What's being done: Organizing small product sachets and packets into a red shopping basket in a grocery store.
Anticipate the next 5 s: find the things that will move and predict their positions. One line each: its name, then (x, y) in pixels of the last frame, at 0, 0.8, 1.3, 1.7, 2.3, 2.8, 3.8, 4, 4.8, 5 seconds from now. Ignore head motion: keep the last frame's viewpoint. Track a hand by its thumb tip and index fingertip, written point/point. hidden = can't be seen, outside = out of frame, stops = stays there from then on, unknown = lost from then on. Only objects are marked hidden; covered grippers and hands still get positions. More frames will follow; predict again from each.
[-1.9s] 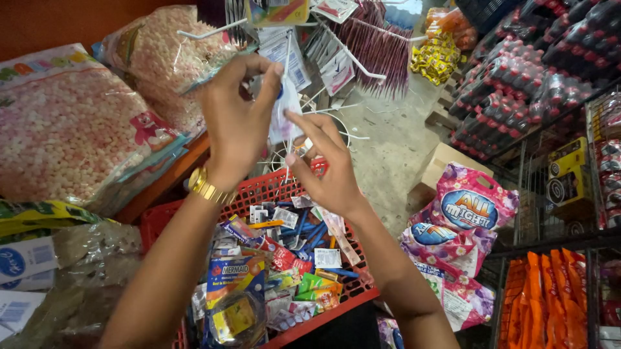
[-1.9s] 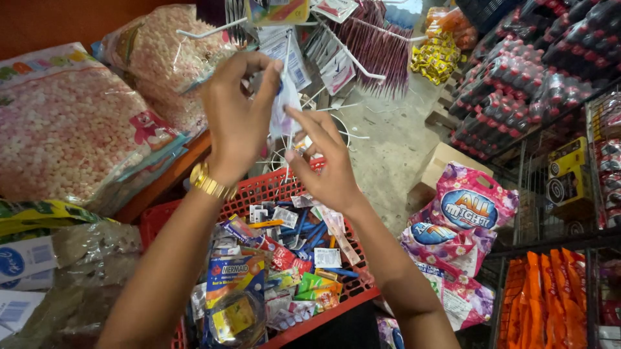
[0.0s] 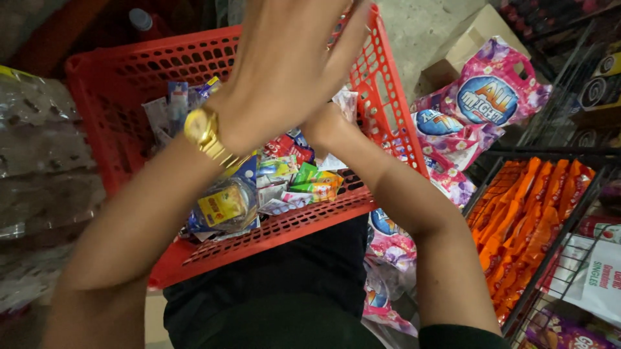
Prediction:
small white square sachet: (332, 161) (283, 81) (280, 55) (258, 48) (276, 33) (273, 46) outside outside outside outside
right hand: (323, 152)/(309, 124) (292, 81)/(294, 71) (281, 70)/(286, 64) (290, 60)/(272, 30) (285, 36)/(288, 31) (278, 46)/(277, 38) outside outside outside outside

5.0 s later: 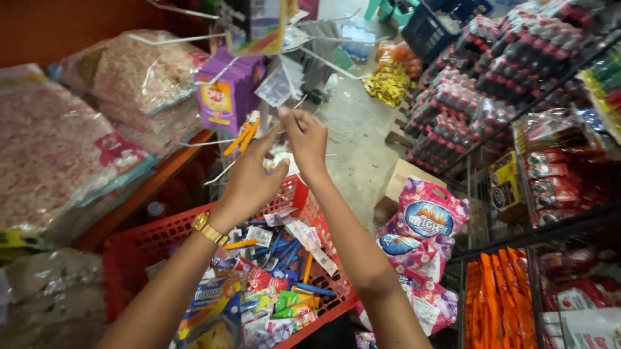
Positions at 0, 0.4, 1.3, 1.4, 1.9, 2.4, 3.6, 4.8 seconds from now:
small white square sachet: (259, 237) (260, 237) (261, 237) (261, 238) (254, 230) (250, 231) (244, 208) (296, 126)
left hand: (287, 163)/(278, 123) (254, 242)/(257, 238) (236, 256)/(244, 251) (236, 254)/(242, 248) (249, 228)/(252, 232) (243, 228)/(242, 227) (228, 205)/(234, 193) (283, 116)/(282, 117)
right hand: (283, 112)/(280, 120) (271, 241)/(270, 244) (268, 245)/(277, 232) (269, 245)/(275, 231) (269, 233)/(268, 226) (263, 230)/(265, 214) (248, 214)/(240, 209) (303, 129)/(298, 137)

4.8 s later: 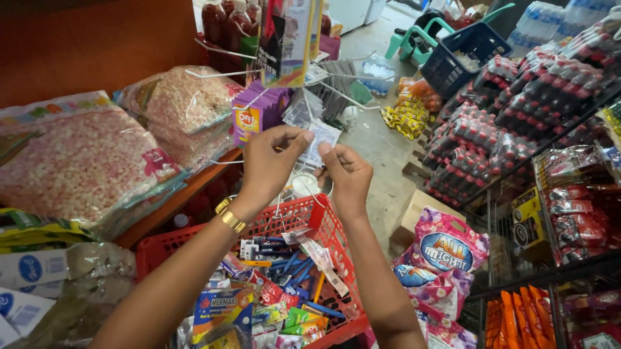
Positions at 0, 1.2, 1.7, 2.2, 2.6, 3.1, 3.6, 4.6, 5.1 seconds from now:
blue Mermaid steel scrubber pack: (222, 322) (222, 322) (222, 322) (222, 322) (222, 322) (235, 320) (258, 258) (213, 189) (210, 213)
left hand: (309, 136)/(307, 137) (261, 240)/(267, 236) (248, 267)/(249, 260) (240, 267)/(241, 261) (242, 273)/(243, 265) (251, 258)/(244, 259) (251, 250)/(251, 250) (210, 187)/(206, 181) (193, 203)/(199, 201)
right hand: (325, 148)/(320, 156) (285, 249)/(282, 252) (299, 274)/(302, 276) (300, 264)/(302, 264) (279, 264)/(281, 262) (252, 298)/(256, 288) (275, 237)/(276, 234) (276, 228)/(274, 217) (266, 246)/(263, 232)

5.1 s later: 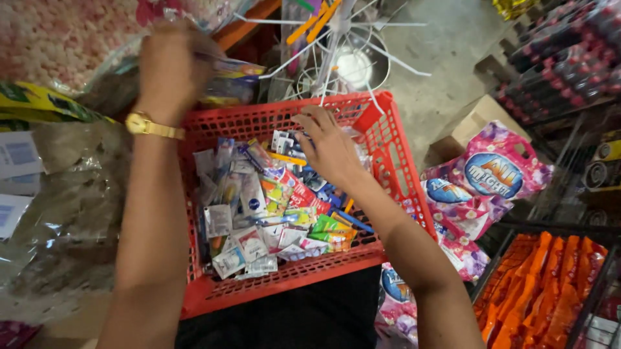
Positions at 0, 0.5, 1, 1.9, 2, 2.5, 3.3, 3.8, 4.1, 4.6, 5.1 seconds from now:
blue Mermaid steel scrubber pack: (229, 81) (268, 88) (272, 74) (288, 51) (302, 68) stops
white Nivea sachet: (252, 196) (252, 196) (252, 196) (252, 196) (252, 196) (252, 196) (252, 196) (252, 196) (252, 196) (249, 207) (283, 145)
red plastic shopping basket: (291, 204) (291, 204) (291, 204) (291, 204) (291, 204) (291, 204) (280, 191) (286, 206) stops
white rotating wire display rack: (337, 34) (337, 34) (337, 34) (332, 20) (333, 16) (277, 94) stops
left hand: (205, 63)/(214, 61) (248, 83)/(252, 80) (255, 61)/(266, 57) (272, 36)/(267, 25) (262, 37)/(259, 29) (259, 75)/(265, 71) (263, 155)/(267, 139) (267, 158)/(268, 157) (252, 159)/(255, 155) (260, 154)/(263, 151) (275, 146)/(280, 147)
right hand: (297, 137)/(296, 119) (306, 112)/(302, 94) (288, 71)/(292, 70) (309, 46)/(321, 45) (312, 51)/(320, 48) (294, 55)/(296, 49) (263, 296)/(279, 277) (245, 282)/(266, 272) (260, 202)/(260, 200) (255, 210)/(264, 208) (289, 143)/(289, 137)

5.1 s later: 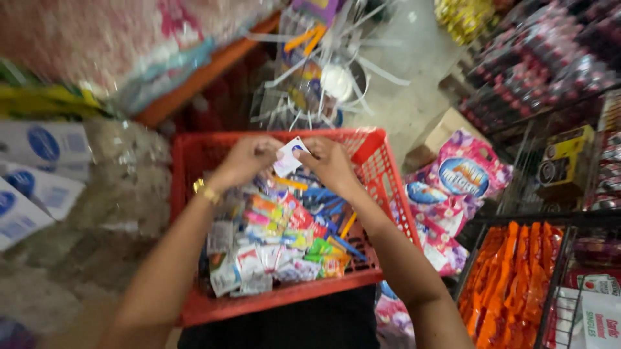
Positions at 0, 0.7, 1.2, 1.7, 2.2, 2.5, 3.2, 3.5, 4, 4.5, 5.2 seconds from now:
white Nivea sachet: (290, 157) (474, 89) (500, 91) (466, 72) (404, 39) (384, 33) (374, 35) outside outside stops
long white toothbrush pack: (358, 205) (358, 205) (358, 205) (358, 205) (358, 205) (358, 205) (358, 205) (358, 205) (358, 205) (358, 205) (341, 201)
white rotating wire display rack: (325, 53) (367, 8) (400, 4) (365, 13) stops
left hand: (282, 158)/(286, 159) (491, 33)/outside (427, 3)/outside (378, 2)/outside outside outside outside outside (320, 23)/outside (300, 172)/(305, 169) (271, 182)/(271, 179)
right hand: (297, 155)/(296, 149) (472, 76)/(471, 70) (475, 70)/(484, 73) (390, 79)/(417, 46) (385, 26)/outside (373, 9)/outside (373, 9)/outside (366, 17)/outside (346, 66)/(356, 20) (326, 187)/(335, 189) (349, 196)/(339, 188)

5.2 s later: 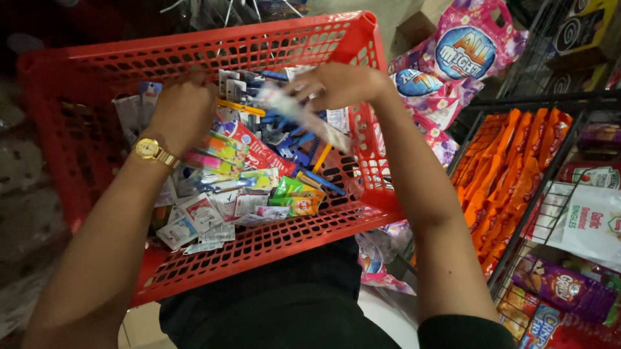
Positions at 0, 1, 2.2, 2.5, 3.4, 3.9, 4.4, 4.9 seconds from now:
long white toothbrush pack: (306, 118) (294, 143) stops
white Nivea sachet: hidden (267, 95) (276, 6) outside hidden outside outside hidden
left hand: (208, 106)/(208, 100) (222, 107)/(223, 96) (233, 12)/outside outside unknown
right hand: (314, 111)/(301, 100) (286, 98)/(296, 82) (277, 17)/(290, 15) (251, 9)/outside unknown

